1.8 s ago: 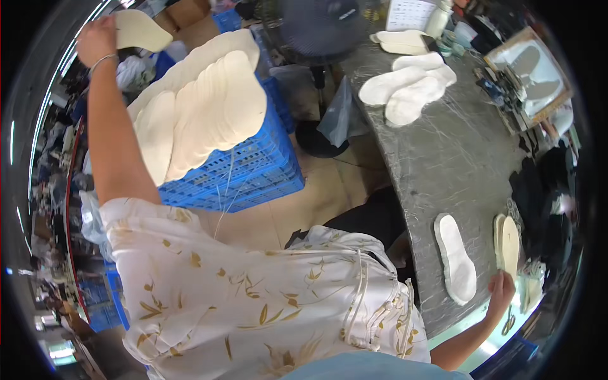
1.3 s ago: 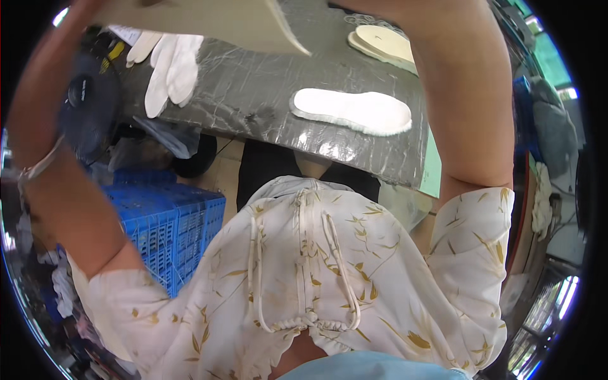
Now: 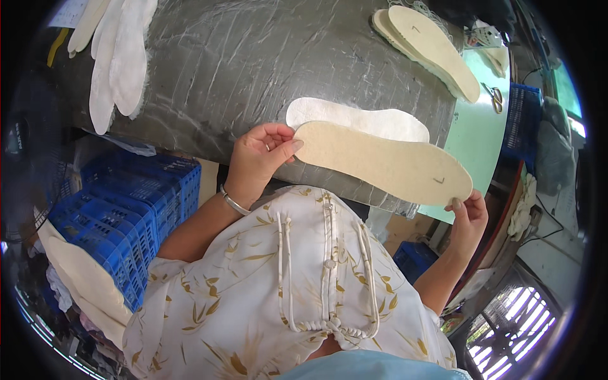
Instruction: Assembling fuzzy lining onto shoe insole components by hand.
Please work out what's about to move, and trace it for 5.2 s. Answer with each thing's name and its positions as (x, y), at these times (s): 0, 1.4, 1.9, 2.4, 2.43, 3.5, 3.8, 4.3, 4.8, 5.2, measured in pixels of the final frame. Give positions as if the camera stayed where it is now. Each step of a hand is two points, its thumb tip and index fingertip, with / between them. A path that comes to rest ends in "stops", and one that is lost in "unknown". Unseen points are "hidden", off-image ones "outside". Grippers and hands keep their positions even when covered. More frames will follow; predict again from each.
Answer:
beige foam insole: (382, 163) (372, 142) (371, 139) (366, 134) (366, 134) (378, 140) (376, 144) (375, 131) (377, 130) (373, 126)
white fuzzy insole lining: (359, 118) (359, 118) (359, 118) (359, 118) (359, 118) (359, 118) (359, 118) (359, 118) (378, 114) (366, 110)
left hand: (297, 145)/(292, 134) (293, 125)/(279, 106) (283, 126)/(288, 103) (303, 139)/(297, 91) (307, 141)/(302, 89) (308, 146)/(324, 103) (309, 139)/(327, 101) (315, 140)/(325, 79) (368, 116)/(362, 107) (359, 110)/(349, 106)
right hand: (455, 198)/(461, 191) (466, 177)/(463, 175) (459, 172)/(455, 167) (454, 169)/(451, 165) (454, 170)/(451, 165) (462, 186)/(458, 182) (465, 209)/(452, 203) (441, 163)/(435, 157) (417, 150)/(412, 148) (406, 145)/(402, 145)

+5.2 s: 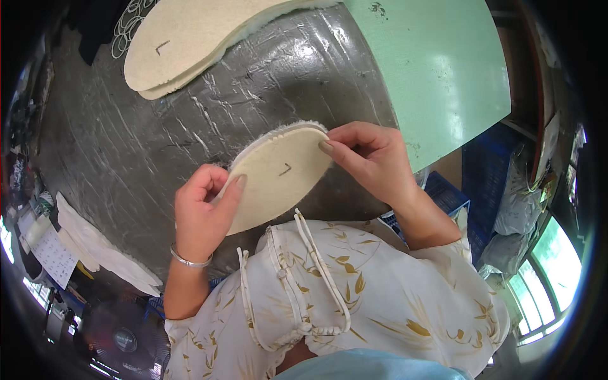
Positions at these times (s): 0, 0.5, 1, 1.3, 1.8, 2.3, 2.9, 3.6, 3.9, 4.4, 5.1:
beige foam insole: (266, 180) (263, 184) (261, 186) (266, 184) (266, 181) (257, 185) (269, 207) (272, 223) (254, 230) (273, 212) (284, 229)
white fuzzy insole lining: (261, 140) (257, 143) (253, 147) (259, 142) (260, 138) (247, 145) (264, 168) (253, 191) (255, 191) (271, 174) (286, 199)
left hand: (240, 180)/(230, 186) (242, 177)/(231, 184) (246, 176)/(233, 183) (246, 175)/(234, 180) (236, 175)/(225, 181) (241, 174)/(230, 181) (264, 201)/(250, 181) (276, 214)/(263, 209) (260, 229)/(231, 230) (272, 225)/(259, 210) (282, 228)/(277, 224)
right hand: (326, 146)/(326, 143) (323, 147)/(328, 146) (329, 146)/(332, 143) (329, 145)/(332, 145) (321, 148)/(326, 147) (315, 146)/(319, 121) (340, 166)/(336, 157) (315, 202)/(295, 189) (320, 193)/(317, 195) (348, 197)/(345, 201) (349, 217)/(346, 217)

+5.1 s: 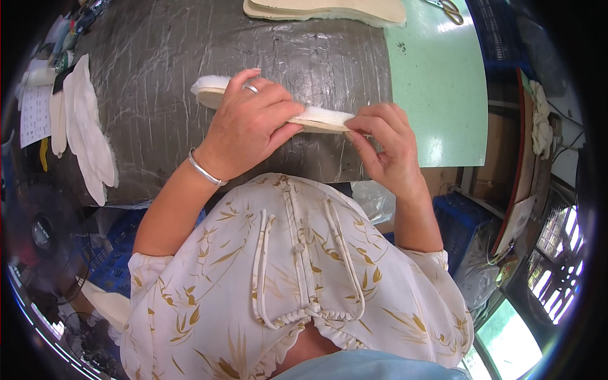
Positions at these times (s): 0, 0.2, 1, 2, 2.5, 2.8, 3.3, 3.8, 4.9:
beige foam insole: (299, 123) (306, 127) (285, 131) (297, 134) (276, 109) (255, 78) (274, 72) (229, 90) (256, 103)
white fuzzy insole lining: (306, 112) (310, 115) (289, 113) (295, 118) (278, 84) (214, 88) (260, 76) (199, 101) (222, 118)
left hand: (295, 127)/(297, 116) (300, 130)/(301, 119) (261, 126)/(277, 107) (270, 132)/(278, 120) (236, 120)/(220, 79) (241, 140)/(259, 84) (259, 120)/(256, 63) (139, 54)/(189, 27) (218, 23)/(236, 33)
right hand: (351, 135)/(353, 124) (328, 136)/(328, 117) (316, 131)/(314, 124) (324, 134)/(318, 127) (329, 117)/(324, 109) (312, 98)/(304, 92) (291, 84)/(274, 78) (277, 96)/(268, 93) (259, 56)/(236, 35)

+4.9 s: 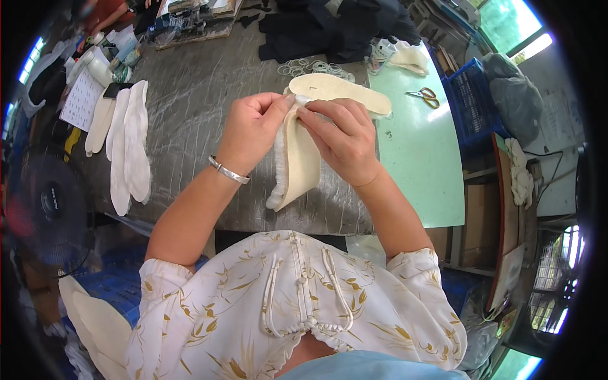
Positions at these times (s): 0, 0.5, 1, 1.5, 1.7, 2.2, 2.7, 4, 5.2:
beige foam insole: (302, 152) (324, 144) (321, 134) (326, 144) (325, 129) (341, 131) (333, 148) (301, 137) (321, 90)
white fuzzy insole lining: (280, 157) (310, 161) (314, 160) (316, 161) (313, 157) (269, 131) (263, 157) (301, 192) (335, 125)
left hand: (291, 101)/(295, 110) (314, 99)/(313, 100) (323, 111)/(312, 105) (310, 110)/(310, 110) (302, 102)/(302, 104) (214, 112)/(222, 102) (200, 158)/(205, 150) (278, 89)/(281, 82) (315, 99)/(328, 81)
right hand: (309, 125)/(305, 110) (325, 119)/(323, 115) (326, 118)/(323, 114) (322, 117)/(324, 119) (340, 109)/(336, 114) (390, 118)/(385, 119) (378, 134)/(374, 135) (295, 237)/(289, 228) (368, 98)/(366, 84)

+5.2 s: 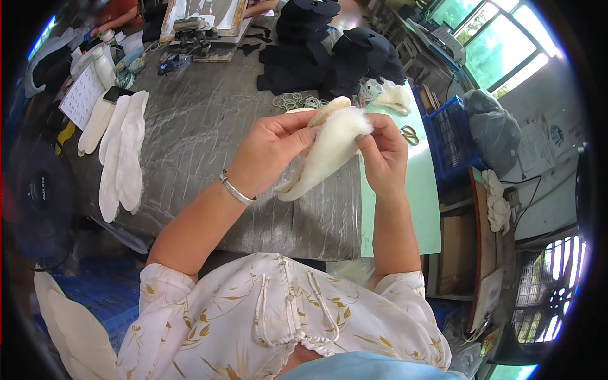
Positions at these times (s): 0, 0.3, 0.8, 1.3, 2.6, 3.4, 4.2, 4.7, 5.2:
beige foam insole: (318, 123) (320, 113) (326, 113) (329, 108) (324, 125) (329, 125) (278, 149) (282, 142) (284, 142)
white fuzzy insole lining: (328, 155) (325, 151) (324, 155) (326, 148) (320, 156) (322, 155) (281, 169) (279, 167) (278, 154)
left hand: (314, 131)/(324, 116) (308, 126)/(324, 116) (311, 131)/(329, 117) (306, 127)/(327, 117) (306, 138)/(322, 124) (315, 145)/(330, 124) (246, 164)/(260, 147) (233, 161)/(261, 137) (229, 123)/(244, 108)
right hand: (357, 133)/(357, 120) (358, 128)/(359, 115) (361, 130)/(361, 116) (365, 133)/(368, 120) (351, 137)/(355, 131) (356, 130)/(360, 118) (310, 165)/(317, 159) (305, 160)/(317, 159) (309, 174)/(321, 141)

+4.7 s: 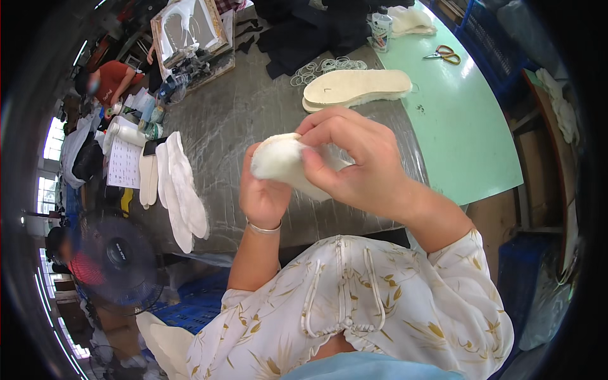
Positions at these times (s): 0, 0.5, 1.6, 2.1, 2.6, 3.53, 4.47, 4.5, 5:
beige foam insole: (280, 140) (287, 135) (284, 137) (288, 145) (284, 145) (285, 140) (353, 169) stops
white fuzzy insole lining: (288, 166) (286, 151) (283, 152) (286, 160) (283, 163) (280, 153) (346, 183) stops
left hand: (245, 177)/(268, 139) (228, 143)/(236, 122) (214, 132)/(216, 121) (203, 137)/(202, 130) (200, 142)/(199, 129) (218, 150)/(220, 133) (340, 171)/(341, 172) stops
right hand: (305, 152)/(315, 146) (326, 158)/(323, 118) (339, 178)/(347, 158) (346, 177)/(353, 155) (344, 187)/(347, 158) (338, 169)/(338, 160) (364, 192)/(361, 187) (364, 193)/(361, 189) (369, 178)/(368, 173)

